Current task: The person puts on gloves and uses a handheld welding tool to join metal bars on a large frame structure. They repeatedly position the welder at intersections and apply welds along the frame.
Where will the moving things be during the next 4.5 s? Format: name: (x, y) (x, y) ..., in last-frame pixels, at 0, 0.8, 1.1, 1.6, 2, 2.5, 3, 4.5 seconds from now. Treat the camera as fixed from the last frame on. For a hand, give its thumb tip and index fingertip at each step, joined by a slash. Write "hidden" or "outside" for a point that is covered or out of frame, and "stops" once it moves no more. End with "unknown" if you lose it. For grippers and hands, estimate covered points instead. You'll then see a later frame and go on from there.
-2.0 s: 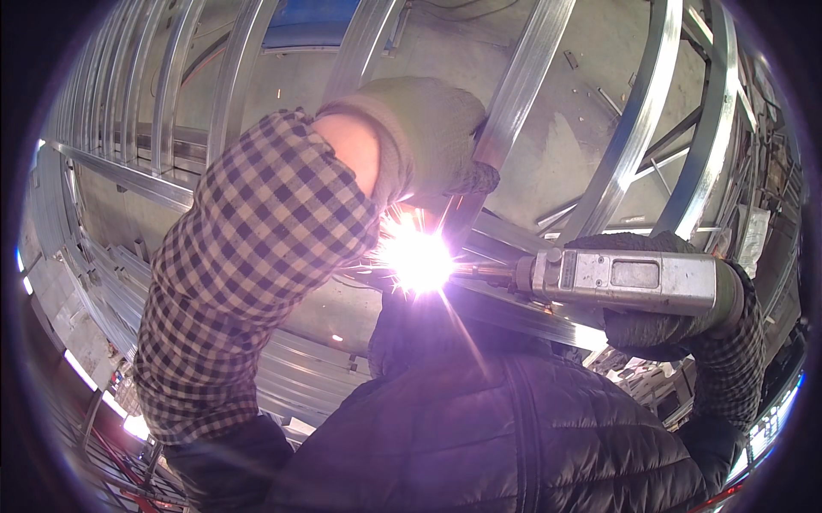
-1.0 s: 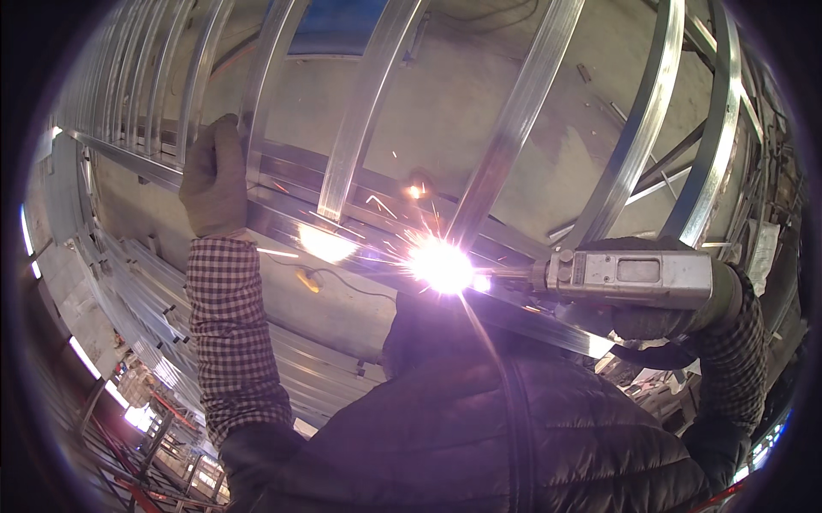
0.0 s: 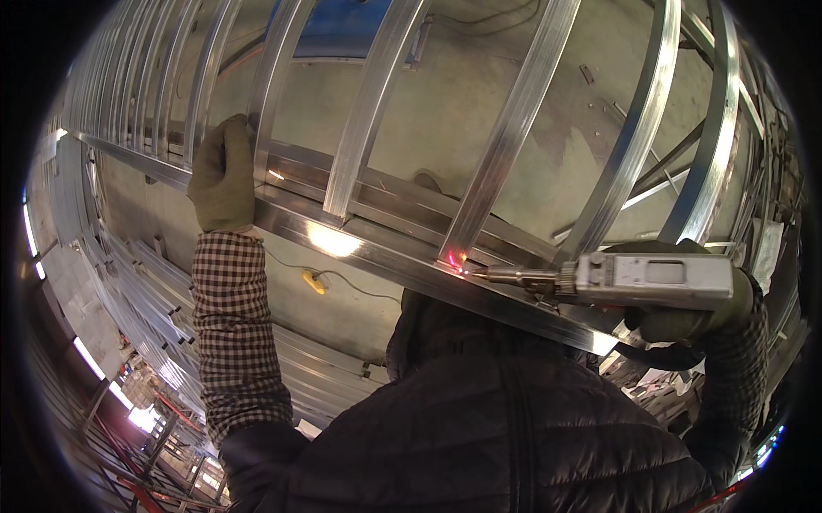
silver handheld laser welding gun: (642, 277) (659, 298) (595, 285) (612, 284) (473, 220) (470, 194) (495, 200) (495, 200)
left hand: (237, 123)/(240, 121) (342, 165)/(341, 114) (361, 178)/(372, 138) (300, 148)/(306, 103) (180, 130)/(182, 122) stops
right hand: (642, 342)/(616, 279) (627, 346)/(631, 309) (553, 329)/(557, 294) (576, 349)/(592, 272) (481, 293)/(439, 221) (482, 266)/(436, 205) (505, 274)/(460, 224) (479, 295)/(425, 241)

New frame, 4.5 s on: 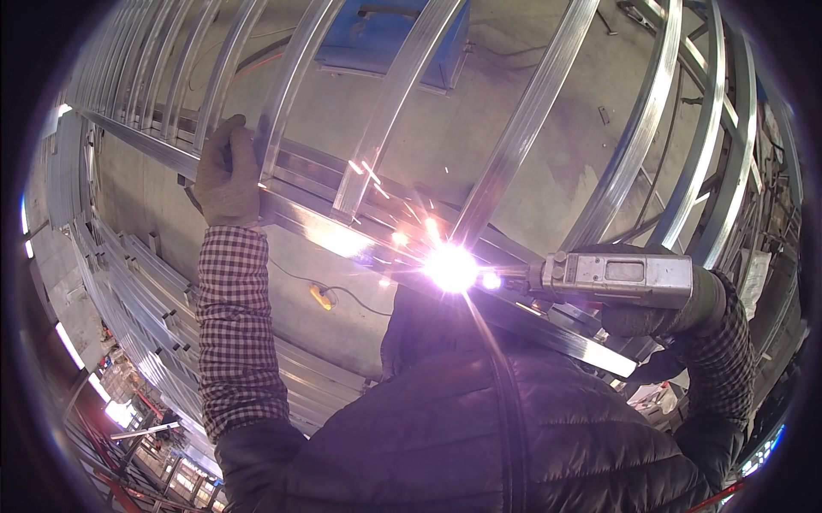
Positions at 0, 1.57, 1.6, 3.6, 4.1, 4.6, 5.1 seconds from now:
silver handheld laser welding gun: (606, 274) (666, 309) (669, 310) (631, 372) (622, 352) (626, 352) (618, 328)
left hand: (240, 128)/(239, 121) (271, 135)/(269, 122) (273, 136)/(270, 123) (317, 167)/(313, 152) (384, 183)/(383, 152) (389, 190)/(391, 150) (212, 101)/(217, 89)
right hand: (585, 339)/(555, 300) (627, 344)/(628, 333) (628, 340)/(626, 330) (596, 386)/(603, 372) (582, 367)/(585, 341) (601, 359)/(598, 340) (571, 381)/(607, 297)

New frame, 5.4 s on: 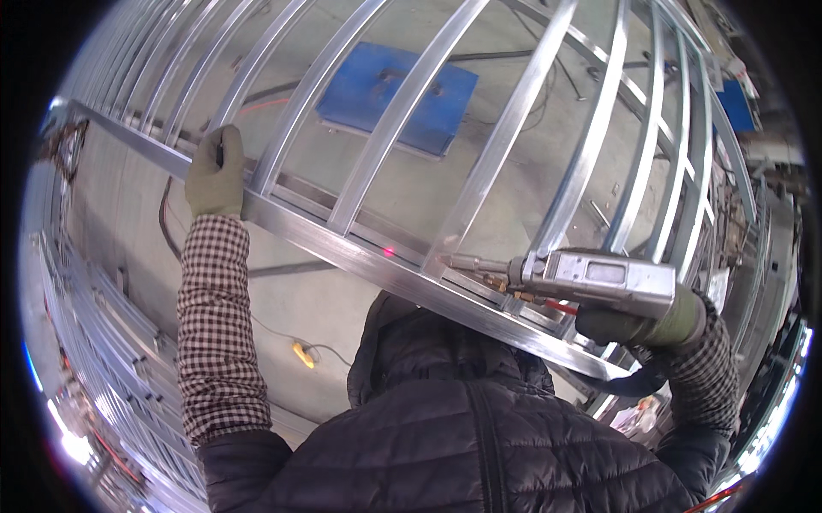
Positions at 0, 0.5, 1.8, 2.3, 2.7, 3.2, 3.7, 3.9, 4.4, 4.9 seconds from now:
silver handheld laser welding gun: (591, 277) (564, 266) (566, 272) (569, 273) (571, 275) (578, 272) (600, 281) (605, 290) (555, 295) (561, 316)
left hand: (235, 130)/(229, 133) (229, 132)/(223, 137) (228, 132)/(224, 142) (231, 132)/(222, 142) (230, 132)/(224, 142) (230, 131)/(222, 142) (234, 133)/(224, 142) (237, 134)/(229, 139) (332, 210)/(333, 171) (366, 210)/(369, 187)
right hand: (591, 315)/(569, 273) (569, 309)/(540, 273) (575, 308)/(547, 289) (576, 310)/(553, 297) (577, 316)/(550, 295) (586, 314)/(548, 281) (603, 325)/(584, 289) (599, 336)/(586, 297) (519, 337)/(517, 316) (525, 334)/(523, 320)

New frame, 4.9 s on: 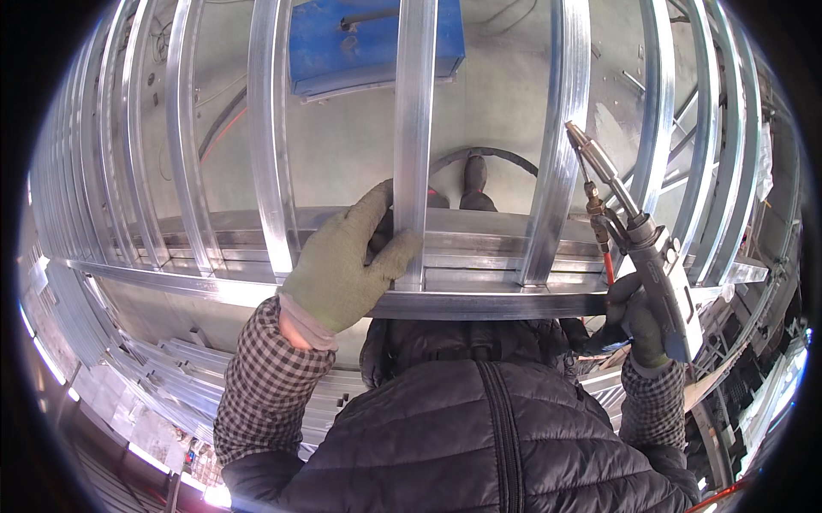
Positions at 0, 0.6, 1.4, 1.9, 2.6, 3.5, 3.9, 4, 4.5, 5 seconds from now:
silver handheld laser welding gun: (659, 272) (657, 267) (668, 269) (596, 257) (577, 242) (583, 235) (588, 242) (589, 244) (596, 243) (600, 242)
left hand: (417, 239)/(402, 194) (413, 241)/(394, 195) (408, 201)/(422, 136) (402, 164)/(432, 125) (398, 170)/(427, 127) (397, 169)/(422, 129) (398, 175)/(423, 132) (399, 173)/(422, 132) (398, 172)/(423, 131) (392, 164)/(420, 128)
right hand: (627, 303)/(620, 278) (618, 310)/(619, 279) (642, 308)/(634, 265) (602, 329)/(560, 265) (588, 312)/(538, 239) (597, 304)/(550, 252) (603, 314)/(550, 250) (606, 317)/(549, 252) (609, 312)/(554, 249) (615, 306)/(562, 247)

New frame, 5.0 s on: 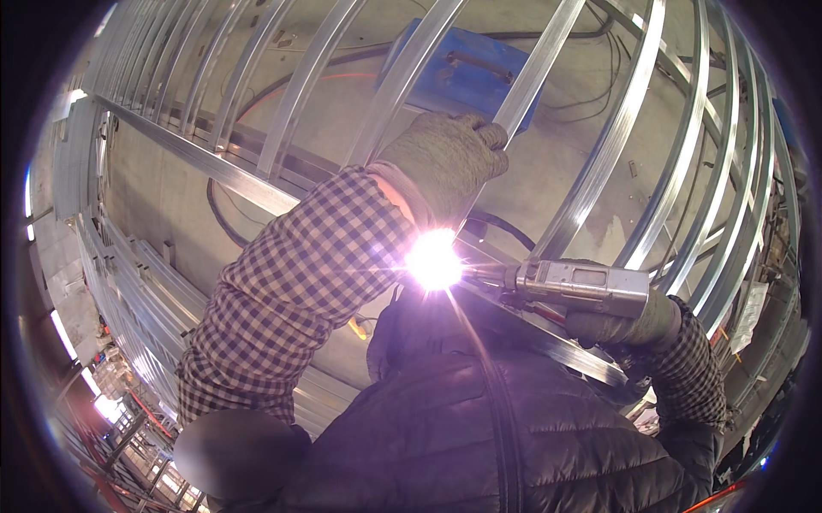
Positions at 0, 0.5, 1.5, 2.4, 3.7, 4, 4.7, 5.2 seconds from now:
silver handheld laser welding gun: (575, 283) (608, 302) (588, 317) (577, 305) (521, 236) (474, 213) (467, 208) (467, 207)
left hand: (454, 176)/(484, 163) (451, 166)/(474, 138) (372, 178)/(382, 151) (375, 178)/(383, 152) (380, 140)/(418, 95) (380, 139)/(421, 96) (378, 139)/(417, 99) (374, 161)/(414, 95)
right hand: (574, 329)/(547, 282) (594, 347)/(583, 296) (541, 332)/(551, 311) (534, 317)/(538, 310) (503, 302)/(494, 250) (464, 268)/(451, 220) (458, 261)/(445, 220) (457, 261)/(444, 215)

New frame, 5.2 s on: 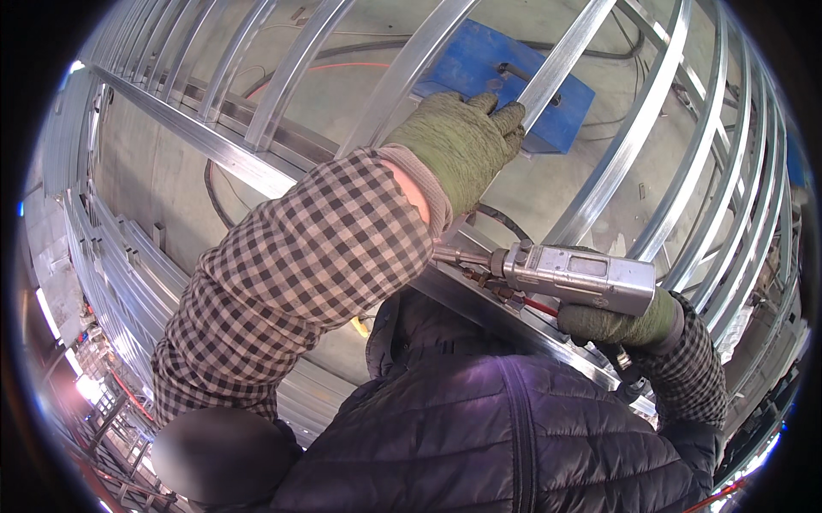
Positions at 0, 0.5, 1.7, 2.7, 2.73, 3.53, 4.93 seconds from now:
silver handheld laser welding gun: (572, 272) (573, 274) (582, 282) (597, 319) (598, 325) (589, 338) (581, 340)
left hand: (459, 193)/(509, 128) (456, 190)/(508, 129) (462, 185)/(504, 130) (464, 180)/(503, 112) (462, 176)/(497, 104) (284, 125)/(283, 108) (284, 123)/(285, 108)
right hand: (566, 325)/(540, 270) (570, 327)/(546, 270) (578, 335)/(556, 284) (577, 363)/(566, 304) (576, 367)/(566, 307) (565, 379)/(570, 310) (561, 375)/(561, 303)

